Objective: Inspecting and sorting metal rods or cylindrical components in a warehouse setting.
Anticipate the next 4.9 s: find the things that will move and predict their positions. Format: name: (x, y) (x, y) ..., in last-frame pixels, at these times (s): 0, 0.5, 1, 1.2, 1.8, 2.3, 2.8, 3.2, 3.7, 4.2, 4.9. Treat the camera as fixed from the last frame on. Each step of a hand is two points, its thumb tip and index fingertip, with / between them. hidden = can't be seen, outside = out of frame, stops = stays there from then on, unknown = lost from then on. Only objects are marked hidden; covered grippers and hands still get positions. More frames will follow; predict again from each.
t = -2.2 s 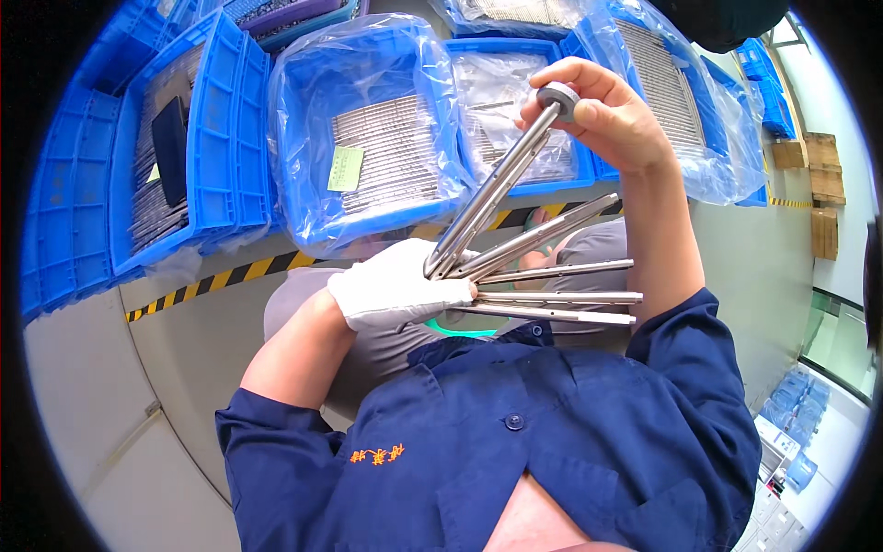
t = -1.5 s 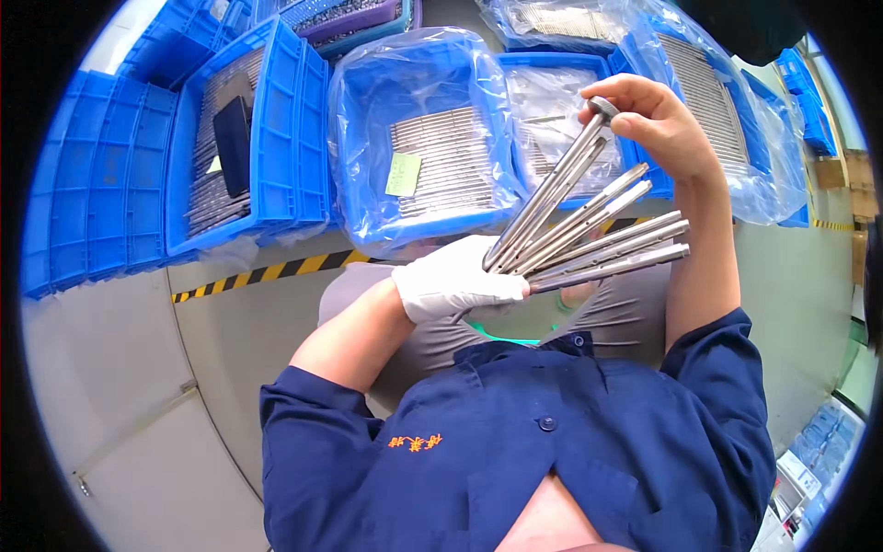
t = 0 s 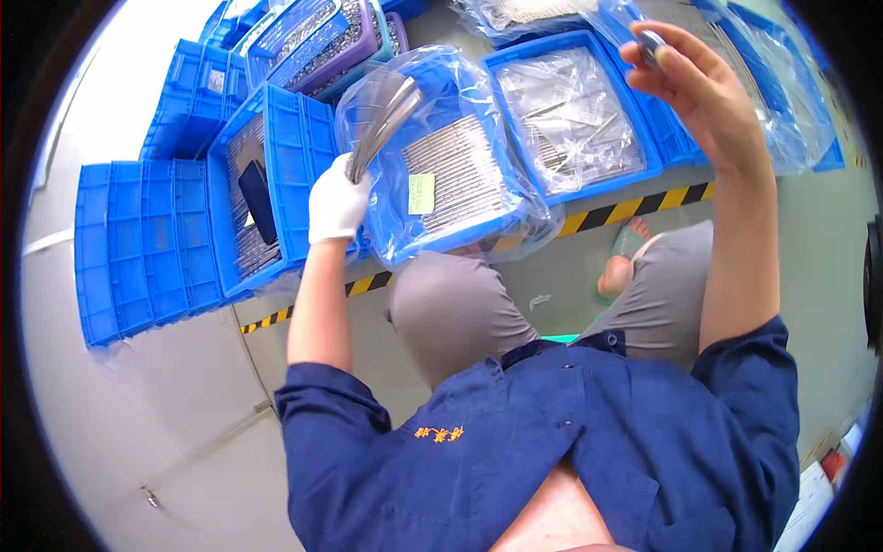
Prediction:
small round metal ring gauge: (651, 47) (663, 84) (642, 87) (632, 91) (626, 94) (623, 101) (620, 100) (613, 105) (604, 107) (597, 107) (588, 133)
bundle of steel rods: (378, 127) (431, 125) (444, 116) (444, 119) (444, 120) (444, 116) (440, 118) (438, 120) (440, 119) (438, 120) hidden
left hand: (366, 172)/(362, 164) (410, 132)/(414, 128) (437, 119)/(430, 103) (452, 111)/(441, 97) (448, 119)/(447, 107) (441, 105)/(442, 98) (451, 120)/(445, 107) (470, 126)/(447, 107) (434, 113)/(428, 107) (398, 124)/(387, 130) (409, 109)/(395, 106)
right hand: (671, 52)/(637, 30) (672, 84)/(656, 70) (647, 86)/(637, 74) (638, 90)/(628, 77) (630, 93)/(623, 81) (627, 100)/(620, 88) (622, 100)/(616, 88) (616, 104)/(609, 92) (606, 109)/(600, 94) (598, 109)/(593, 95) (589, 147)/(580, 126)

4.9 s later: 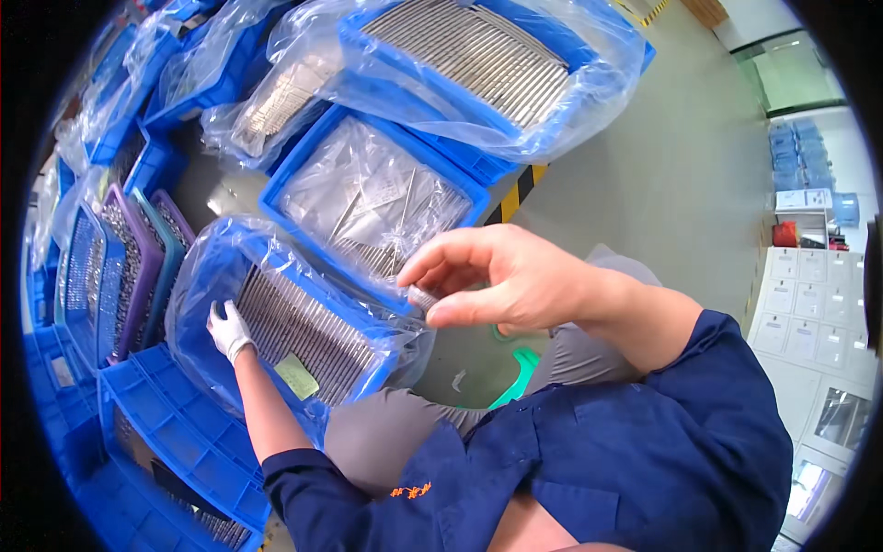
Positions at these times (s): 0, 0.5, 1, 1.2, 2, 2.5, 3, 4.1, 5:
small round metal ring gauge: (421, 298) (523, 307) (626, 189) (632, 183) (613, 173) (623, 168) (626, 173) hidden hidden
bundle of steel rods: (521, 37) (521, 37) (521, 37) (508, 41) (508, 47) (506, 51) (510, 49) (361, 291) (478, 485)
left hand: (226, 300)/(212, 302) (431, 99)/(418, 67) (495, 48)/(502, 37) (472, 32)/(490, 21) (472, 25)/(486, 13) (465, 28)/(475, 25) (478, 32)/(483, 30) (394, 289)/(392, 277) (527, 485)/(519, 451)
right hand: (435, 321)/(406, 289) (538, 340)/(509, 296) (639, 212)/(616, 181) (645, 197)/(618, 171) (627, 185)/(599, 165) (638, 176)/(609, 162) (643, 183)/(613, 170) (510, 301)/(484, 284) (486, 464)/(465, 452)

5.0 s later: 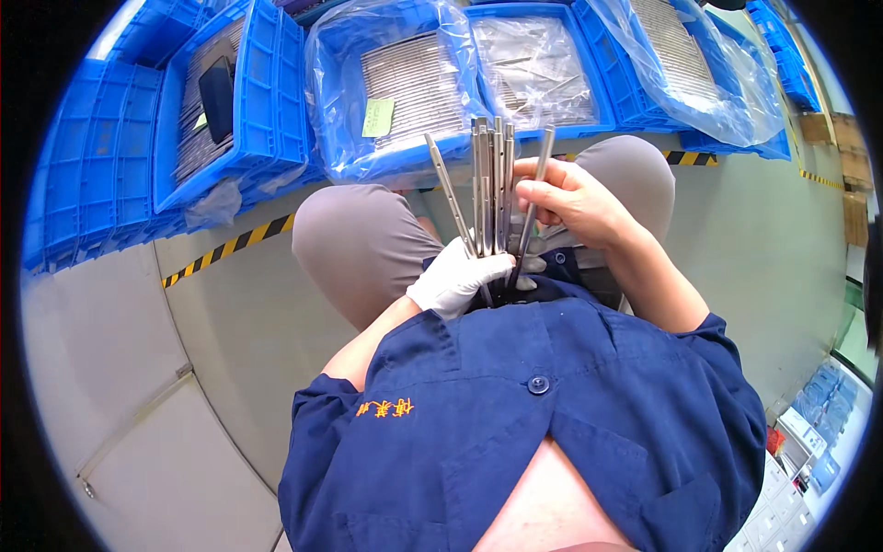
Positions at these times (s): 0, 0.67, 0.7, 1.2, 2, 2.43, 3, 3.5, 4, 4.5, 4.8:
small round metal ring gauge: hidden hidden hidden hidden hidden hidden hidden hidden (545, 1) (528, 8) (544, 20)
bundle of steel rods: (491, 204) (496, 202) (497, 203) (472, 189) (496, 184) (532, 204) (513, 92) (437, 37) (432, 37) (430, 42) (422, 49)
single steel rod: (533, 207) (545, 202) (547, 202) (612, 156) hidden hidden hidden hidden hidden hidden hidden
left hand: (522, 256)/(534, 233) (518, 251)/(525, 230) (519, 250)/(525, 229) (499, 209)/(505, 198) (530, 229)/(527, 209) (538, 264)/(549, 252) (488, 129)/(531, 142) (441, 77)/(445, 99) (437, 78)/(439, 97) (440, 84)/(442, 104) (413, 87)/(420, 99)
right hand: (519, 184)/(501, 180) (517, 174)/(505, 178) (518, 172)/(506, 175) (589, 143)/(574, 119) (509, 140)/(486, 134) (519, 177)/(510, 191) (489, 51)/(477, 70) (507, 86)/(473, 72) (541, 3)/outside (524, 10)/outside (548, 29)/(525, 1)

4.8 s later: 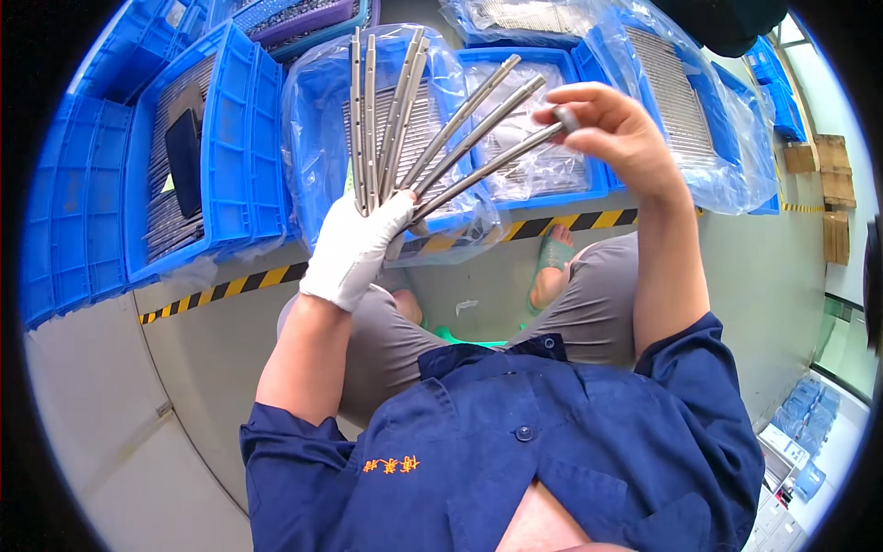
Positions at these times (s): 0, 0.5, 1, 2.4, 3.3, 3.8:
small round metal ring gauge: (566, 120) (568, 122) (570, 107) (568, 123) (555, 137) (567, 127)
bundle of steel rods: (417, 145) (423, 147) (434, 156) (477, 217) (507, 264) (515, 268)
left hand: (405, 194)/(412, 204) (417, 203)/(414, 211) (422, 215)/(416, 209) (456, 262)/(460, 246) (472, 305)/(470, 294) (480, 314)/(474, 308)
right hand: (570, 135)/(545, 88) (561, 147)/(549, 107) (574, 120)/(552, 96) (583, 137)/(554, 105) (566, 144)/(539, 124) (584, 146)/(544, 115)

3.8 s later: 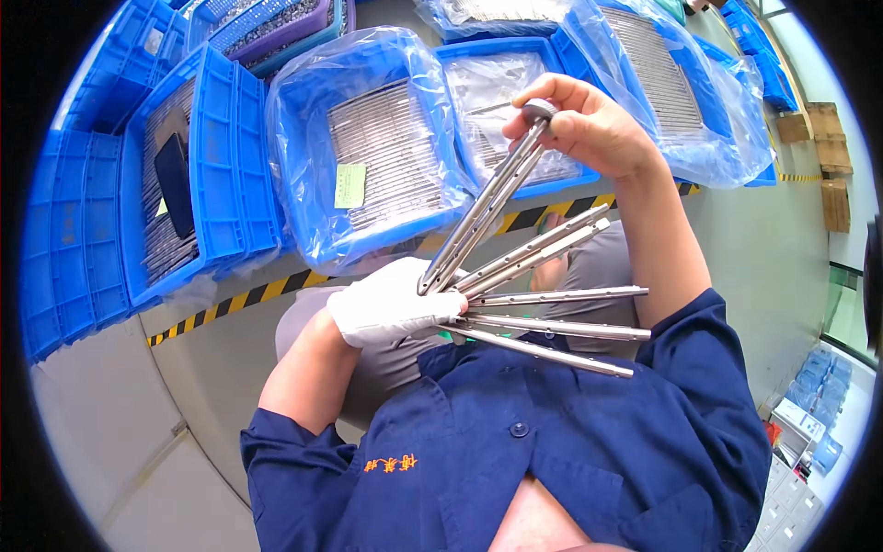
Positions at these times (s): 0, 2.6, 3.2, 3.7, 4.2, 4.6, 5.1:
bundle of steel rods: (502, 259) (407, 159) (406, 149) (415, 157) (417, 167) (430, 183) (493, 131)
left hand: (469, 309)/(465, 303) (438, 206)/(433, 213) (429, 218)/(425, 207) (440, 216)/(434, 208) (438, 226)/(434, 224) (374, 176)/(424, 181) (435, 171)/(484, 187)

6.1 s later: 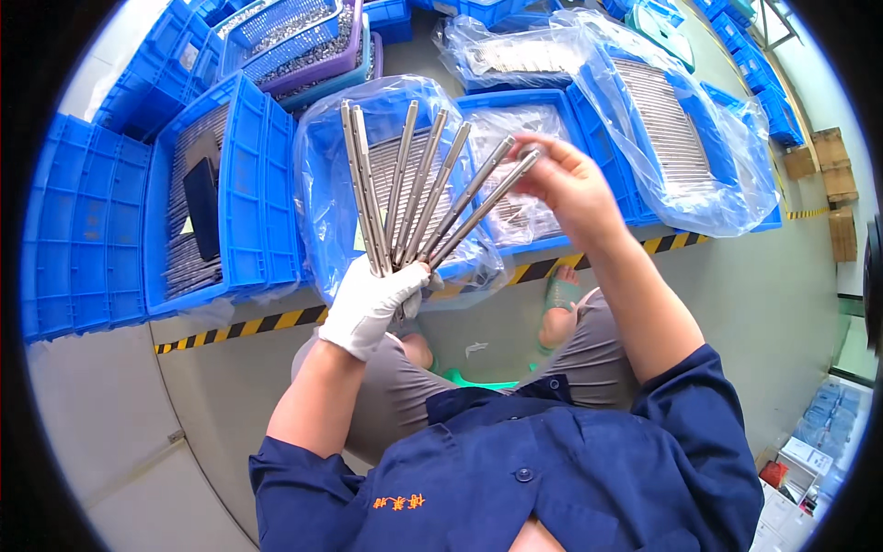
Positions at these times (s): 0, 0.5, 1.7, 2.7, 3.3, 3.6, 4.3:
small round metal ring gauge: (533, 152) (541, 149) (539, 169) (541, 186) (537, 178) (550, 166) (559, 167)
bundle of steel rods: (414, 204) (424, 201) (448, 234) (471, 240) (482, 251) (500, 276) (508, 298)
left hand: (423, 267)/(429, 274) (437, 267)/(439, 276) (441, 292)/(439, 295) (456, 307)/(450, 304) (463, 315)/(456, 312) (467, 321)/(477, 303) (478, 343)/(493, 308)
right hand: (524, 168)/(504, 150) (542, 160)/(530, 128) (551, 174)/(528, 155) (549, 206)/(528, 170) (540, 196)/(523, 171) (558, 170)/(536, 157) (564, 173)/(539, 159)

